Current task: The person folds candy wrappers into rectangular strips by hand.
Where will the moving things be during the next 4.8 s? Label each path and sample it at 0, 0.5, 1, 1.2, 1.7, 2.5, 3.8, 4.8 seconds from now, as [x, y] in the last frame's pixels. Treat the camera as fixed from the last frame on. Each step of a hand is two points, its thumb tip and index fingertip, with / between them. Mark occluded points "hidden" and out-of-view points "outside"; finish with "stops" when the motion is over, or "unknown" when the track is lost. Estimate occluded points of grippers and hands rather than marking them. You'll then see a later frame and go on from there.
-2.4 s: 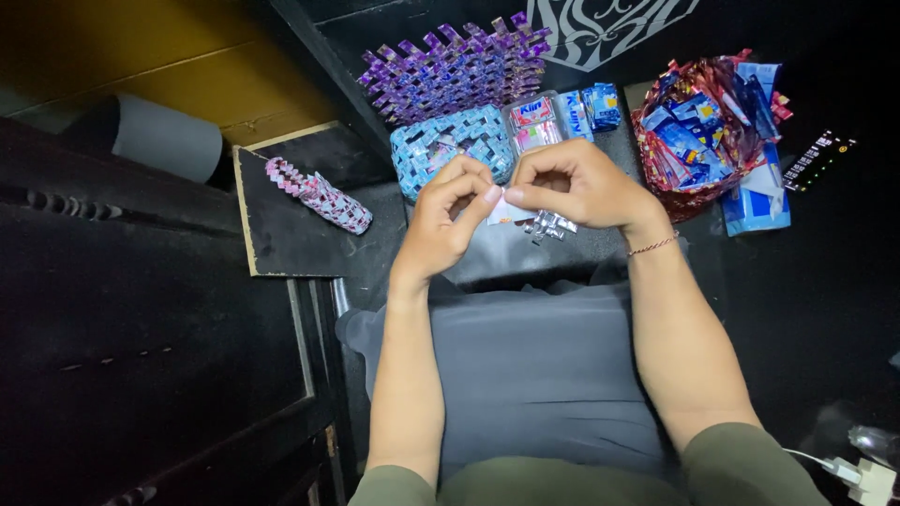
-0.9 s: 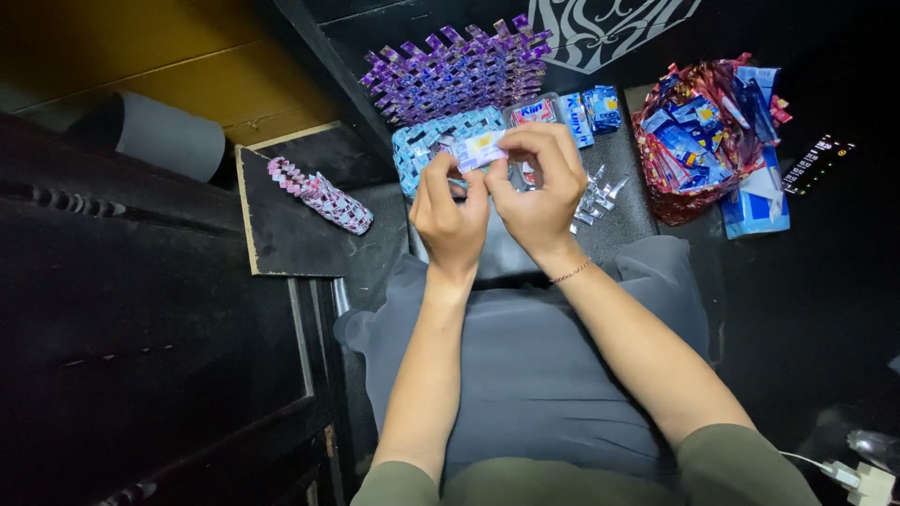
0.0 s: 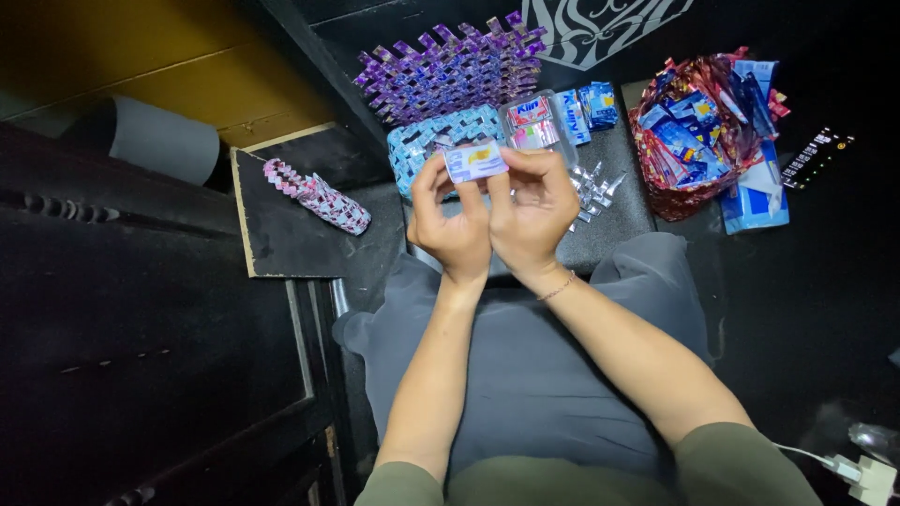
pink and white wrapper with yellow mark: [475, 162] [485, 158] [482, 157] [475, 154] [456, 147] [479, 144] [496, 156] [484, 178]
left hand: [452, 165]/[439, 157] [465, 168]/[452, 154] [459, 163]/[446, 155] [451, 158]/[446, 147] [432, 161]/[426, 144] [453, 165]/[452, 149] [494, 183]/[488, 175] [457, 171]/[466, 199]
right hand: [493, 160]/[505, 156] [499, 153]/[504, 135] [501, 158]/[508, 134] [492, 163]/[483, 129] [470, 162]/[484, 129] [495, 153]/[512, 120] [506, 143]/[500, 137] [504, 186]/[495, 193]

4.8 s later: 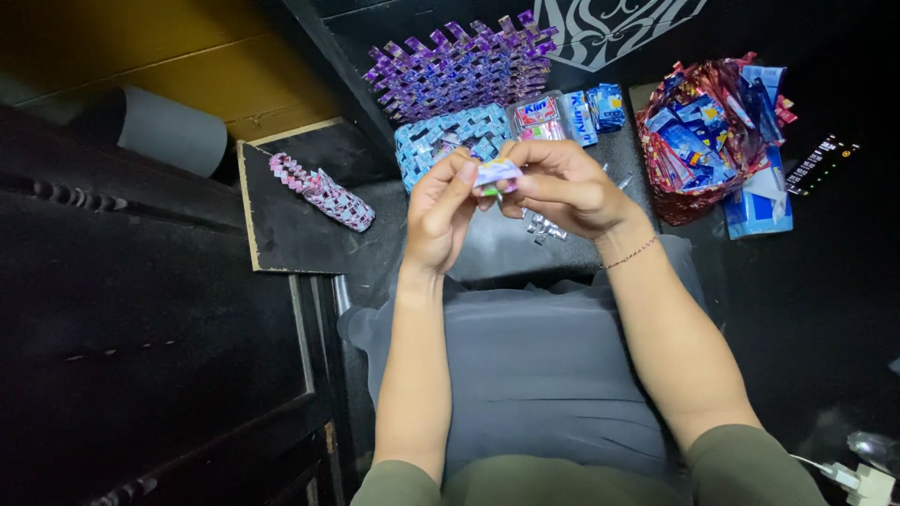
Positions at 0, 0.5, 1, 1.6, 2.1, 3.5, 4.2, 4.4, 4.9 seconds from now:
pink and white wrapper with yellow mark: [496, 174] [516, 193] [502, 181] [502, 206] [495, 186] [507, 185] [490, 178] [495, 187] [483, 151]
left hand: [469, 166]/[478, 194] [493, 182]/[492, 214] [483, 172]/[487, 201] [493, 184]/[490, 219] [476, 173]/[477, 203] [486, 177]/[484, 198] [481, 194]/[476, 184] [467, 169]/[472, 194] [481, 156]/[480, 158]
right hand: [517, 182]/[507, 189] [518, 217]/[540, 212] [504, 188]/[499, 172] [508, 192]/[530, 220] [496, 193]/[495, 185] [498, 213]/[511, 191] [502, 188]/[504, 182] [522, 152]/[508, 189] [497, 157]/[498, 146]

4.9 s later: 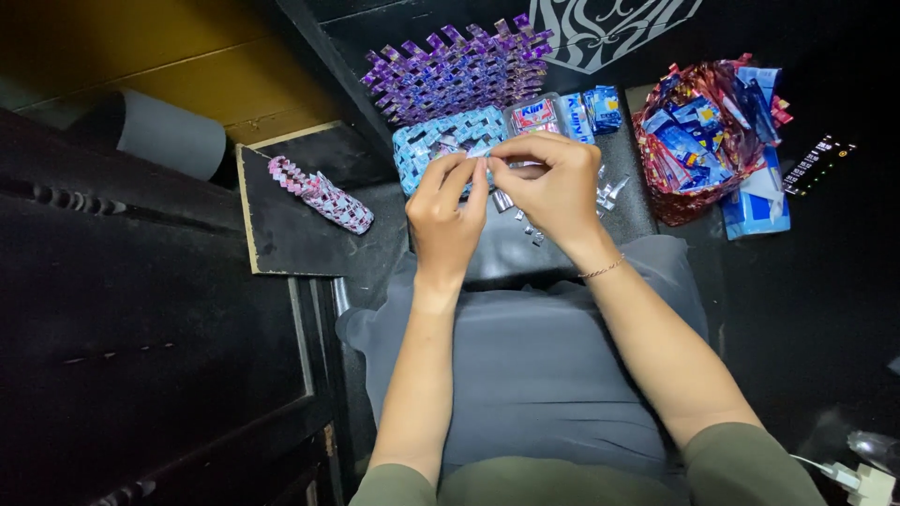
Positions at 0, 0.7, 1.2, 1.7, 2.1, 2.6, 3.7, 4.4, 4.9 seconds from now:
pink and white wrapper with yellow mark: [481, 155] [478, 163] [473, 165] [489, 158] [490, 172] [493, 171] [489, 154] [495, 157] [506, 154]
left hand: [478, 159]/[478, 161] [452, 168]/[446, 158] [449, 170]/[453, 150] [480, 164]/[464, 145] [466, 170]/[467, 157] [485, 189]/[470, 170] [479, 162]/[469, 150] [496, 169]/[490, 167] [505, 169]/[499, 169]
right hand: [495, 160]/[495, 150] [497, 159]/[493, 142] [485, 165]/[482, 146] [501, 153]/[502, 125] [517, 158]/[504, 147] [500, 171]/[503, 153] [499, 145]/[501, 146] [496, 137]/[494, 142] [510, 122]/[508, 128]

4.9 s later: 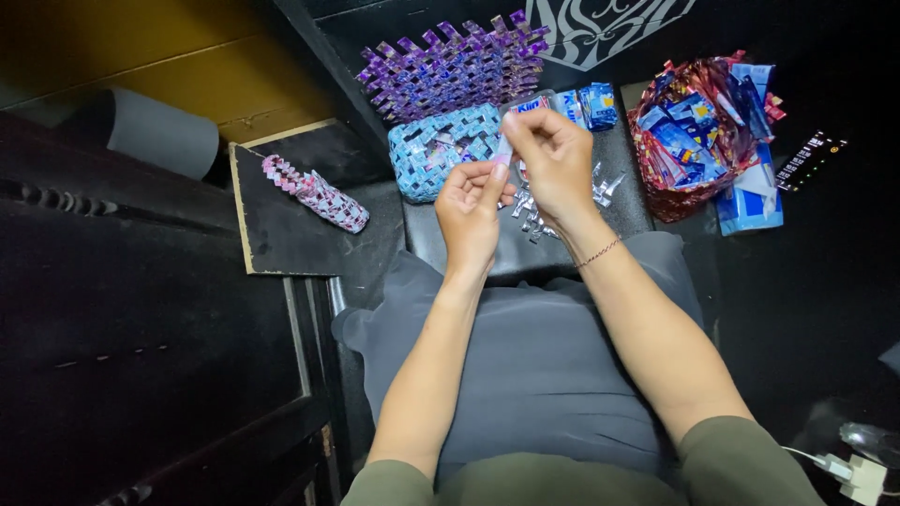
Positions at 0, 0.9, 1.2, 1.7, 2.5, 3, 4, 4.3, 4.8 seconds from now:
pink and white wrapper with yellow mark: [503, 150] [522, 152] [514, 159] [498, 169] [470, 161] [475, 169] [483, 153] [477, 152] [475, 138]
left hand: [502, 165]/[496, 165] [514, 173]/[522, 191] [510, 170]/[514, 185] [488, 180]/[490, 200] [455, 152]/[455, 134] [462, 157]/[462, 145] [464, 151]/[456, 140] [460, 151]/[451, 141] [390, 140]/[390, 126]
right hand: [507, 117]/[505, 124] [555, 87]/[531, 97] [510, 137]/[521, 143] [506, 146]/[509, 133] [491, 166]/[489, 145] [489, 173]/[486, 165] [489, 162]/[484, 150] [498, 151]/[496, 137] [483, 131]/[482, 128]

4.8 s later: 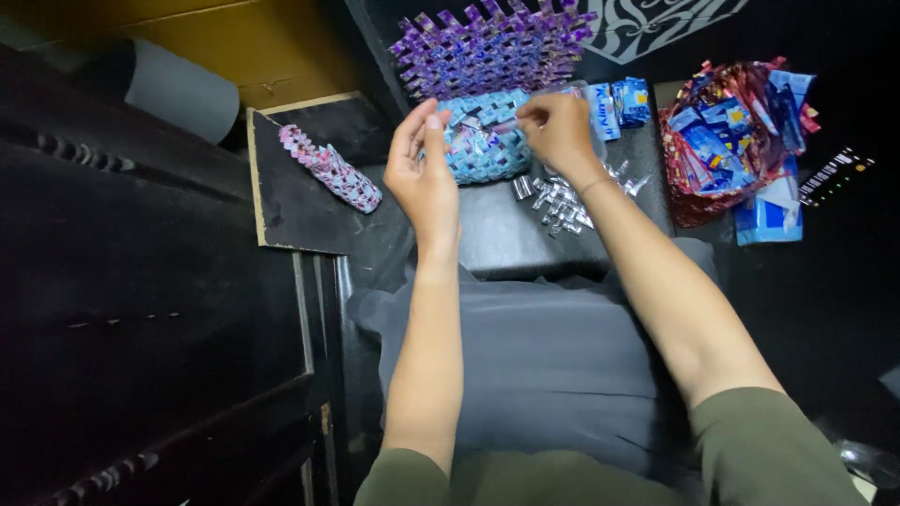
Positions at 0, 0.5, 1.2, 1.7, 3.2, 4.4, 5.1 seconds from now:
pink and white wrapper with yellow mark: [508, 125] [474, 127] hidden hidden hidden hidden hidden
pink and white wrapper with green mark: hidden [556, 121] [559, 122] [563, 126] [573, 112] [662, 110] [709, 120]
left hand: [432, 119]/[433, 105] [444, 109]/[435, 116] [451, 123]/[454, 101] [457, 120]/[462, 106] [514, 124]/[510, 126] [490, 152]/[472, 124] [504, 145]/[484, 136]
right hand: [517, 119]/[516, 115] [485, 123]/[478, 119] [567, 153]/[563, 142] [568, 152]/[568, 145] [539, 136]/[542, 112] [515, 151]/[526, 104] [552, 137]/[563, 108]

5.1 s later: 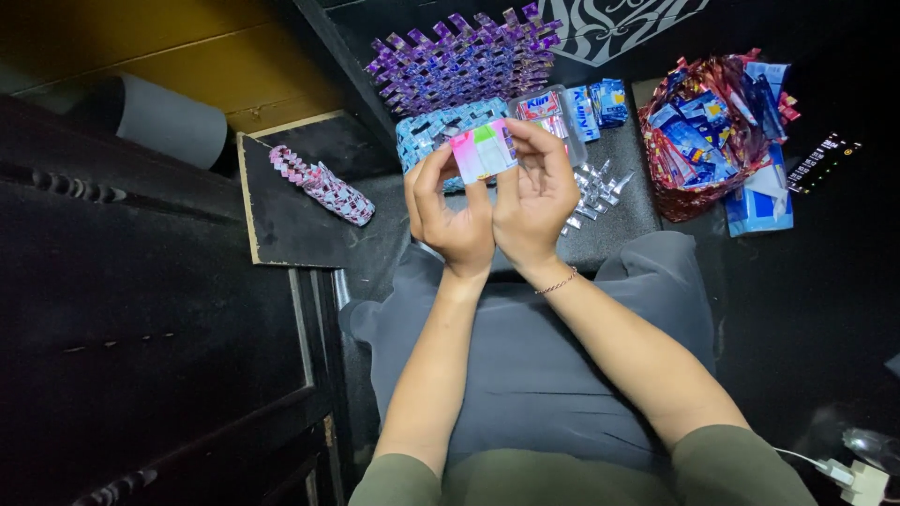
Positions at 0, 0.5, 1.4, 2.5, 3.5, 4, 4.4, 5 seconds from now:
pink and white wrapper with green mark: [482, 150] [475, 154] [481, 157] [488, 171] [473, 157] [483, 187] [501, 208] [515, 212]
left hand: [465, 156]/[443, 148] [453, 155]/[446, 146] [453, 157]/[442, 146] [496, 191]/[480, 174] [461, 159]/[469, 170] [457, 173]/[472, 189] [486, 191]/[485, 215] [516, 192]/[503, 216]
right hand: [509, 145]/[515, 118] [481, 147]/[486, 123] [510, 153]/[510, 128] [499, 160]/[502, 152] [481, 190]/[480, 144] [501, 167]/[507, 189] [512, 182]/[531, 203] [512, 205]/[547, 216]

